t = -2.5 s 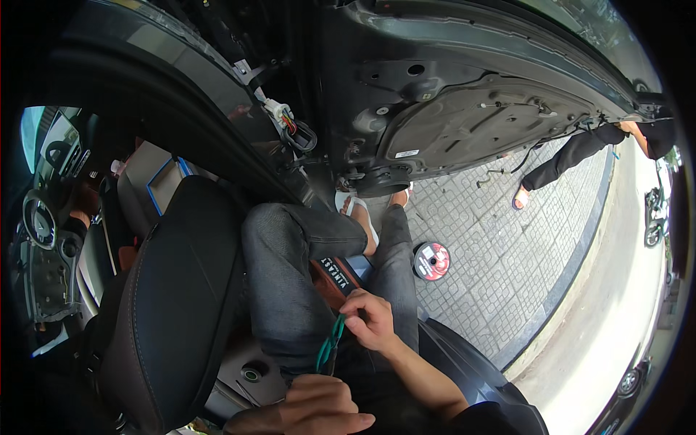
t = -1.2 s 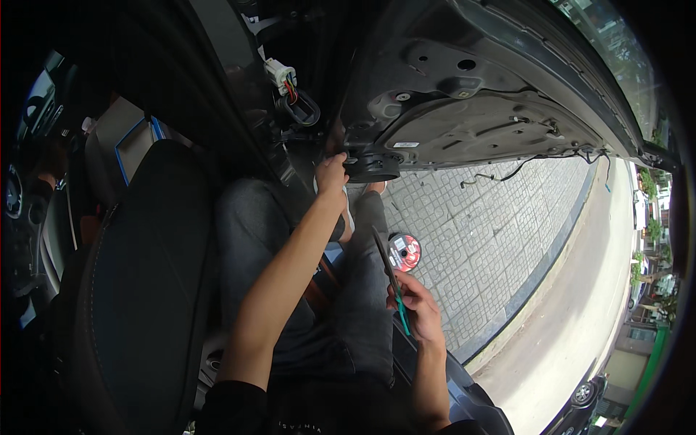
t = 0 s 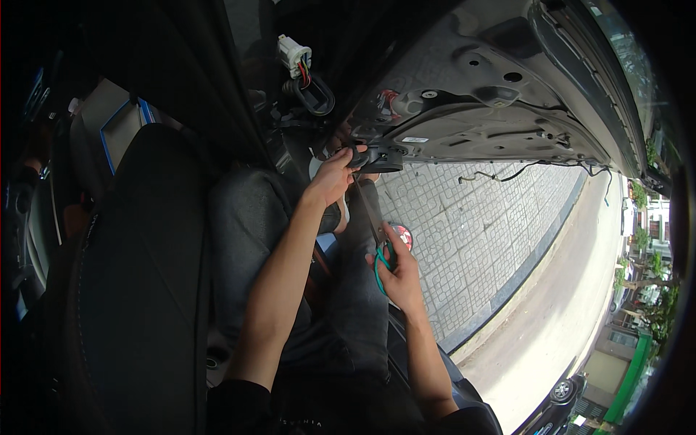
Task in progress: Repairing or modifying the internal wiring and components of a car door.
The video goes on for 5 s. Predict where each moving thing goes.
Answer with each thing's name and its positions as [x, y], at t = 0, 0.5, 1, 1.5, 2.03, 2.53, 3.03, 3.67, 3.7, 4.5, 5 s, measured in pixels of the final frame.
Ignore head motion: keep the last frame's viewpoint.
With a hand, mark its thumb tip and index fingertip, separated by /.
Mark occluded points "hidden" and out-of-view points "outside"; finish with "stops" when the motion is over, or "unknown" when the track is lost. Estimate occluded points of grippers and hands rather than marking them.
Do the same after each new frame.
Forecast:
green-handled scissors: [377, 239] [385, 216] [375, 195] [375, 188] [377, 188] [372, 189] [373, 188] [367, 192] [366, 192] [380, 242] [387, 279]
left hand: [351, 150]/[360, 151] [352, 152]/[359, 152] [348, 150]/[349, 148] [349, 148]/[351, 147] [349, 149]/[348, 147] [347, 149]/[345, 148] [347, 150]/[349, 150] [344, 149]/[348, 151] [344, 149]/[347, 151] [351, 147]/[358, 149] [344, 166]/[338, 159]
right hand: [369, 257]/[386, 222] [372, 227]/[393, 194] [359, 212]/[386, 174] [360, 207]/[386, 169] [362, 205]/[387, 168] [358, 208]/[382, 171] [358, 209]/[383, 171] [351, 207]/[378, 173] [350, 207]/[378, 173] [364, 253]/[391, 225] [368, 291]/[394, 264]

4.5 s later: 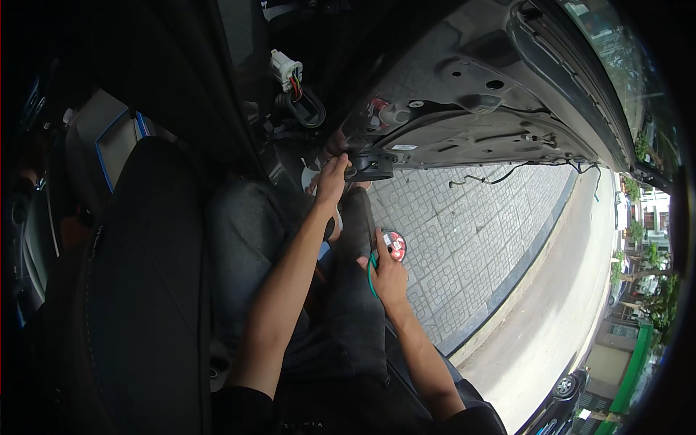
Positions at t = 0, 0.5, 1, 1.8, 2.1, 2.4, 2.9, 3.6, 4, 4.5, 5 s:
green-handled scissors: [373, 248] [380, 282] [289, 368] hidden hidden hidden hidden hidden hidden hidden hidden
thin dark wire: hidden hidden hidden hidden hidden [361, 257] [362, 275] [420, 265] [408, 243] [360, 286] [537, 288]
left hand: [342, 156]/[348, 158] [335, 175]/[330, 168] [333, 389]/[317, 385] [165, 367]/[161, 366] [144, 327]/[142, 319] [285, 244]/[302, 249] [356, 187]/[336, 196] [240, 238]/[189, 228] [236, 297]/[219, 264] [340, 281]/[358, 252] [337, 300]/[340, 276]
right hand: [358, 259]/[383, 231] [364, 296]/[388, 269] [288, 361]/[271, 342] [377, 277]/[377, 281] [372, 277]/[370, 281] [355, 272]/[355, 274] [359, 280]/[357, 280] [425, 268]/[424, 263] [430, 247]/[424, 243] [365, 294]/[360, 295] [560, 309]/[561, 297]

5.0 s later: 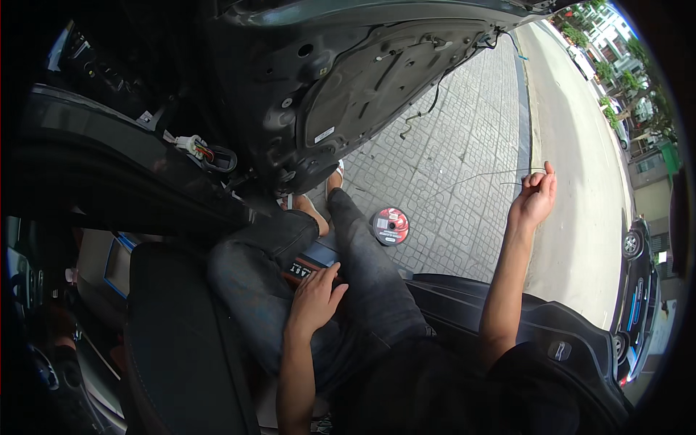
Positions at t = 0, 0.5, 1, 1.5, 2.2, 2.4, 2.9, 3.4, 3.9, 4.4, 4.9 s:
thin dark wire: [520, 171] [429, 213] [311, 262] [371, 268] [483, 274] [431, 226] [350, 272] [337, 254] [352, 226] [314, 265] [317, 275]
left hand: [343, 287]/[336, 266] [352, 301]/[347, 267] [265, 282]/[286, 267] [328, 305]/[359, 309] [354, 283]/[361, 279] [354, 281]/[358, 280] [347, 279]/[349, 274] [318, 261]/[323, 263] [350, 279]/[342, 284] [297, 260]/[316, 248] [289, 258]/[299, 244]
right hand: [552, 174]/[545, 163] [271, 391]/[275, 394] [321, 260]/[318, 248] [387, 220]/[393, 223] [578, 222]/[592, 197] [514, 123]/[534, 109] [355, 266]/[357, 246] [320, 281]/[314, 270] [365, 210]/[350, 214] [330, 273]/[328, 271] [328, 281]/[328, 281]

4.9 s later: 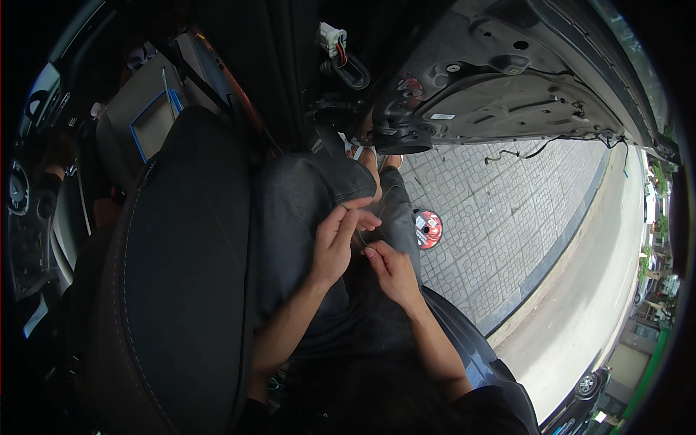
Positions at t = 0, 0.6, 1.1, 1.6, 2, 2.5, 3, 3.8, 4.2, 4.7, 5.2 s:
thin dark wire: [362, 239] [373, 235] [373, 233] [368, 237] [377, 234] [376, 237] [376, 238] [369, 240] stops
left hand: [356, 210]/[372, 202] [367, 220]/[373, 220] [359, 213]/[370, 221] [362, 215]/[365, 224] [369, 221]/[371, 215] [372, 226]/[372, 218] [374, 230]/[375, 224] [363, 222]/[366, 220] [362, 220]/[365, 219] [369, 222]/[371, 217] [363, 217]/[367, 216]
right hand: [370, 252]/[368, 251] [376, 248]/[374, 244] [379, 244]/[377, 241] [375, 247]/[371, 247] [382, 245]/[375, 246] [377, 247]/[370, 249] [377, 247]/[370, 247] [372, 252]/[370, 247] stops

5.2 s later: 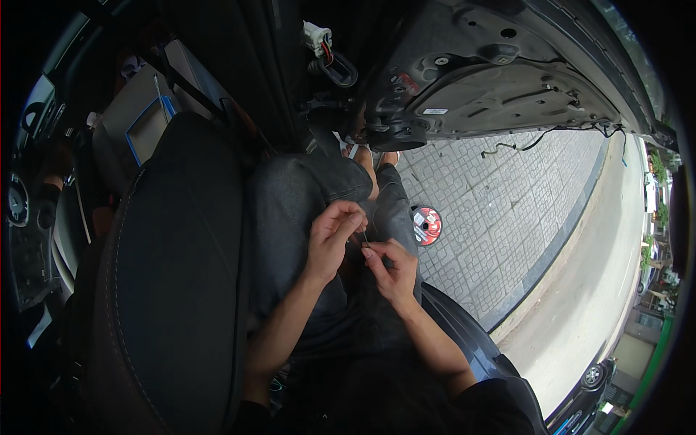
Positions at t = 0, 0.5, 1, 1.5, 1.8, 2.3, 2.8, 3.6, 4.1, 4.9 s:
left hand: [357, 216]/[361, 214] [360, 217]/[363, 214] [359, 218]/[363, 215] [353, 212]/[358, 214] [353, 211]/[359, 213] [348, 209]/[360, 213] [374, 229]/[377, 230] [354, 216]/[358, 220] [352, 212]/[353, 212] [344, 207]/[352, 208]
right hand: [366, 250]/[368, 245] [367, 251]/[370, 247] [368, 250]/[368, 246] [369, 250]/[367, 245] [367, 250]/[367, 246] [369, 249]/[367, 246] [373, 249]/[370, 243] [363, 247]/[355, 252] stops

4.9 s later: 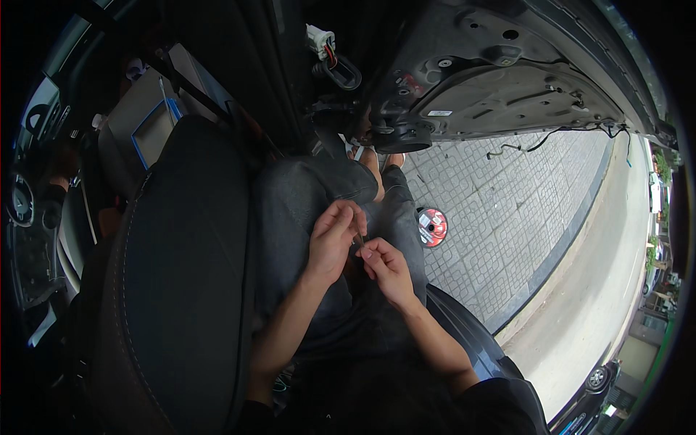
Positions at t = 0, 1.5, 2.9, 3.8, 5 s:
thin dark wire: [360, 240] [361, 243] [412, 217] [391, 154] [394, 153]
left hand: [349, 209]/[357, 210] [350, 208]/[357, 213] [388, 146]/[388, 135] [386, 135]/[391, 132] [388, 136]/[391, 132]
right hand: [365, 249]/[358, 255] [367, 251]/[359, 255] [415, 228]/[406, 231] [394, 159]/[390, 161] [403, 155]/[403, 151]

